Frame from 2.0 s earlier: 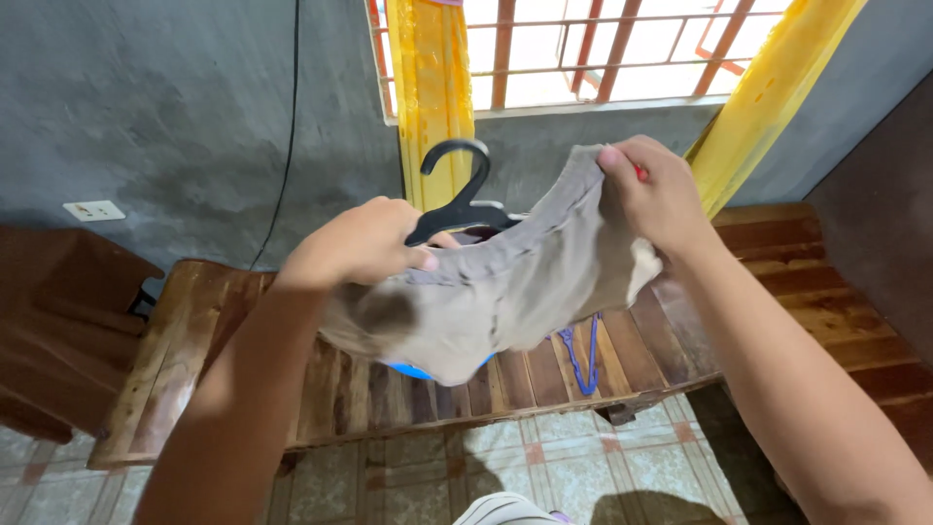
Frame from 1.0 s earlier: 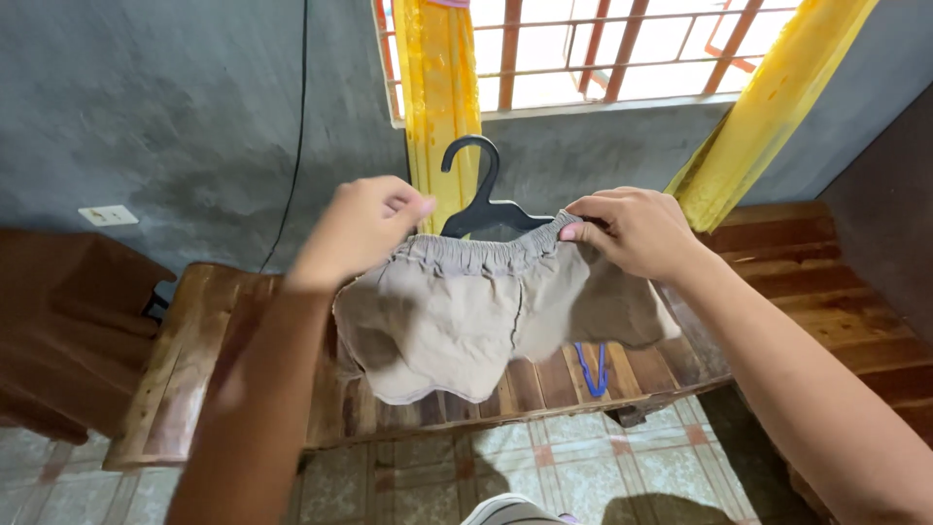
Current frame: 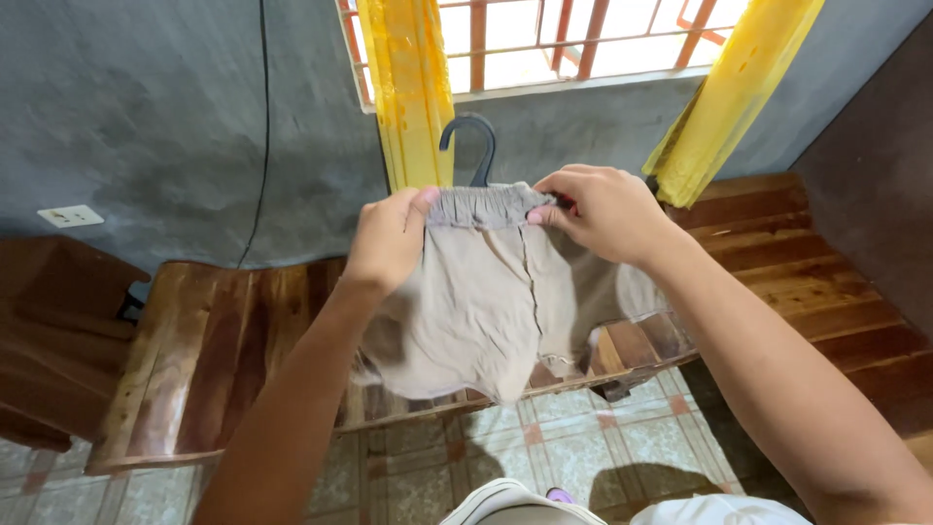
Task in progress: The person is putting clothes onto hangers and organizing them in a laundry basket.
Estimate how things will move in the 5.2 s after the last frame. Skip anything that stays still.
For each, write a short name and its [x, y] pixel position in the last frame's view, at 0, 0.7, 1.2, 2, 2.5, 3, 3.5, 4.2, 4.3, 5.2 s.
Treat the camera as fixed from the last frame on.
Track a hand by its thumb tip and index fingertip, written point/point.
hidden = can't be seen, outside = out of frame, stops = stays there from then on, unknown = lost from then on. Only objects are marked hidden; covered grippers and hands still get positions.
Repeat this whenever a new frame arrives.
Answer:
beige shorts: [493, 289] [483, 293] [460, 295] [487, 326] [448, 346] [640, 345] [809, 478] outside outside outside
black hanger: [478, 182] [474, 180] [477, 198] [461, 222] [439, 261] [690, 371] [855, 495] outside outside outside
red clothespin: hidden hidden [549, 174] [481, 227] [447, 263] [694, 360] [866, 484] outside outside outside
left hand: [428, 187]/[427, 193] [475, 201]/[471, 197] [477, 214]/[462, 223] [482, 237]/[471, 234] [480, 289]/[479, 270] [637, 382]/[641, 370] [768, 483]/[779, 488] outside outside [750, 482]/[735, 488]
right hand: [530, 220]/[539, 192] [520, 203]/[525, 170] [542, 188]/[538, 157] [485, 205]/[475, 154] [483, 220]/[481, 212] [692, 376]/[687, 380] [867, 502]/[861, 493] outside outside outside

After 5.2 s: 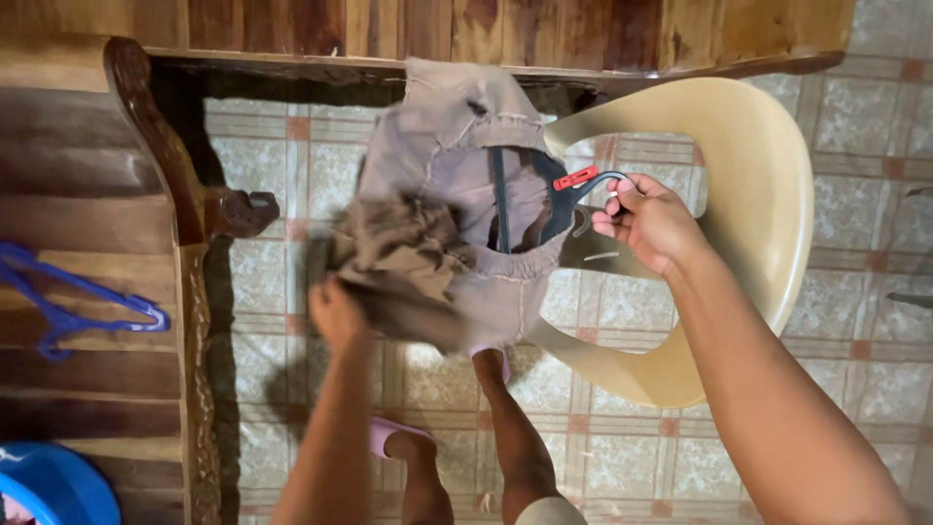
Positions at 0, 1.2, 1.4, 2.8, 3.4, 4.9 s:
beige shorts: [445, 211] [391, 295] stops
black hanger: [557, 204] [581, 142] stops
red clothespin: [576, 178] [339, 520] hidden hidden hidden hidden
left hand: [331, 274]/[339, 281] outside outside outside outside outside
right hand: [622, 184]/[611, 188] outside outside outside outside unknown

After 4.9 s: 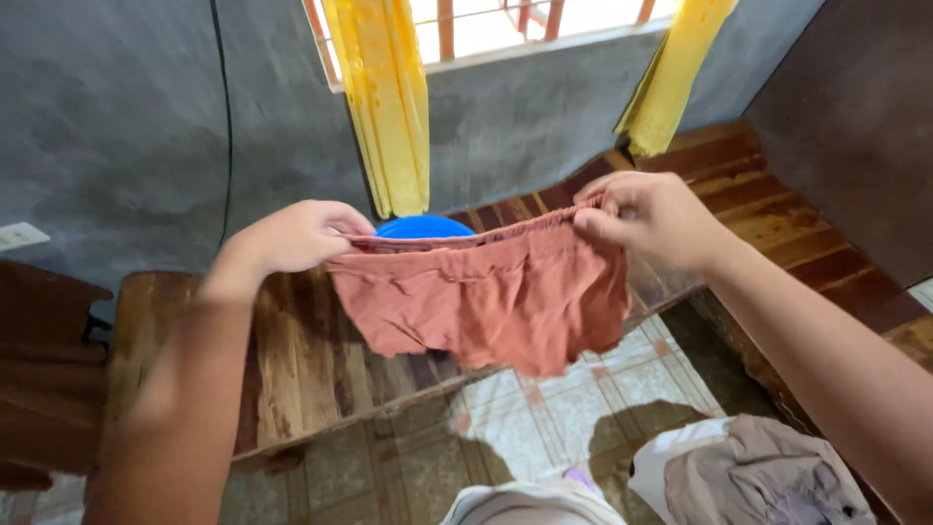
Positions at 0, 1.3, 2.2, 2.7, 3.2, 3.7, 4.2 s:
rust-orange shorts: [488, 292] [499, 256] [494, 259] [510, 244] [485, 262] [418, 293] [440, 364]
blue hanger: [562, 278] [562, 278] [538, 243] [550, 198] [527, 141] [445, 221] [393, 296]
left hand: [345, 242]/[362, 228] [490, 268]/[477, 267] [493, 272]/[479, 274] [483, 241]/[474, 236] [468, 188]/[473, 184] [314, 190]/[334, 188] [318, 319]/[313, 322]
right hand: [585, 222]/[617, 230] [561, 267]/[564, 269] [547, 260]/[549, 251] [580, 190]/[576, 177] [576, 155]/[568, 143] [492, 234]/[484, 223] [403, 309]/[413, 295]

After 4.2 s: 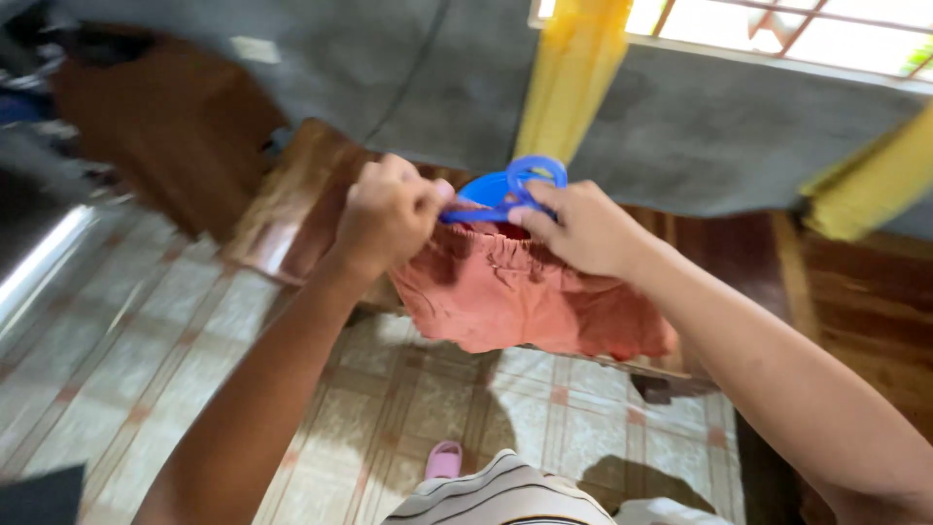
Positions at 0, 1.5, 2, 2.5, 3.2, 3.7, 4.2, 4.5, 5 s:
rust-orange shorts: [518, 292] [402, 292] [383, 311] [421, 293] [409, 272] [483, 262] [521, 198] [548, 207] [555, 155]
blue hanger: [510, 209] [340, 199] [358, 233] [362, 219] [324, 199] [416, 180] [494, 109] [485, 98] [526, 97]
left hand: [438, 185]/[431, 189] [330, 315]/[304, 265] [244, 313]/[254, 283] [403, 277]/[346, 231] [354, 226]/[329, 242] [422, 185]/[423, 209] [509, 114]/[533, 122] [515, 103]/[528, 111] [547, 103]/[552, 91]
right hand: [516, 217]/[531, 213] [440, 181]/[433, 169] [436, 213]/[431, 199] [438, 195]/[436, 200] [508, 228]/[499, 217] [623, 209]/[608, 207] [537, 292]/[528, 316] [595, 249]/[575, 239] [636, 240]/[639, 228]

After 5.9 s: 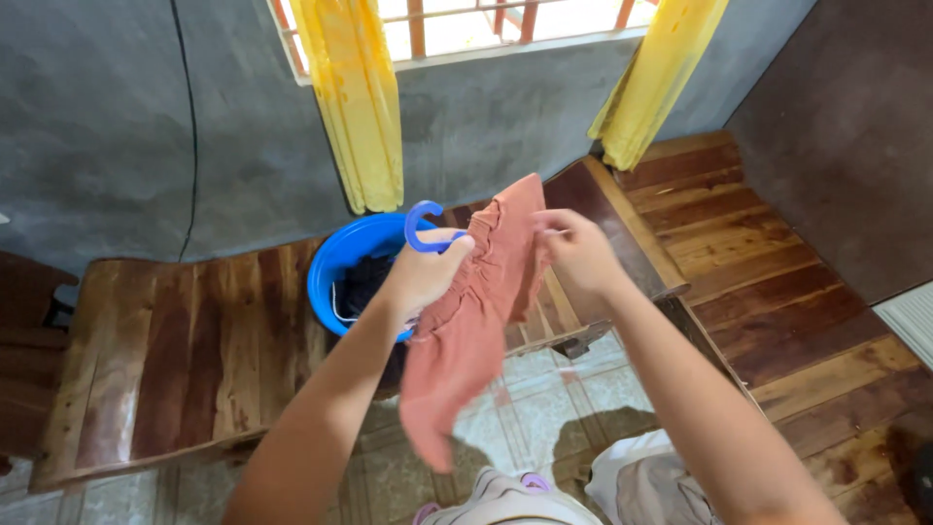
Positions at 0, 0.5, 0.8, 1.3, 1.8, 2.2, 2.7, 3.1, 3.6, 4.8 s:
rust-orange shorts: [474, 299] [460, 279] [448, 273] [412, 267] [359, 250] [355, 264] [368, 289] [381, 284] [475, 256] [607, 451]
blue hanger: [449, 241] [406, 194] [380, 197] [327, 176] [252, 204] [227, 234] [303, 213] [315, 205] [466, 149] [662, 443]
left hand: [465, 238]/[469, 241] [427, 199]/[429, 202] [409, 204]/[413, 204] [362, 162]/[373, 164] [287, 169]/[303, 164] [238, 191]/[235, 213] [293, 169]/[307, 169] [332, 155]/[338, 181] [407, 371]/[397, 341] [606, 460]/[612, 451]
right hand: [543, 236]/[533, 220] [584, 216]/[568, 224] [600, 191]/[575, 194] [492, 292]/[479, 299] [420, 319]/[398, 348] [447, 308]/[431, 320] [377, 299]/[386, 274] [383, 283]/[404, 238] [488, 144]/[499, 144] [652, 450]/[675, 434]

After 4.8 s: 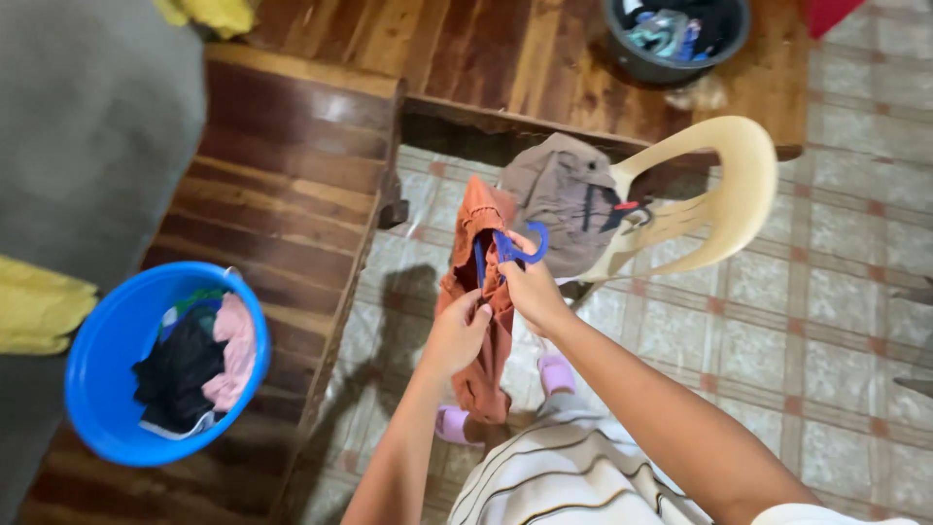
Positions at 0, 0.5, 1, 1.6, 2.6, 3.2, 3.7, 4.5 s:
rust-orange shorts: [481, 299] [572, 196] [503, 245] [364, 422] [251, 398] [206, 337] [207, 413] [248, 451]
blue hanger: [503, 251] [558, 142] [507, 133] [540, 266] [106, 363] [167, 154] [81, 344] [145, 384]
left hand: [487, 305]/[485, 292] [521, 175]/[472, 120] [321, 206]/[330, 193] [242, 326]/[228, 326] [115, 353]/[108, 347] outside outside outside
right hand: [502, 264]/[504, 234] [576, 147]/[563, 126] [593, 106]/[575, 104] [451, 147]/[435, 173] [120, 242]/[150, 244] [195, 84]/[167, 65] [128, 233]/[98, 224] [133, 379]/[92, 366]

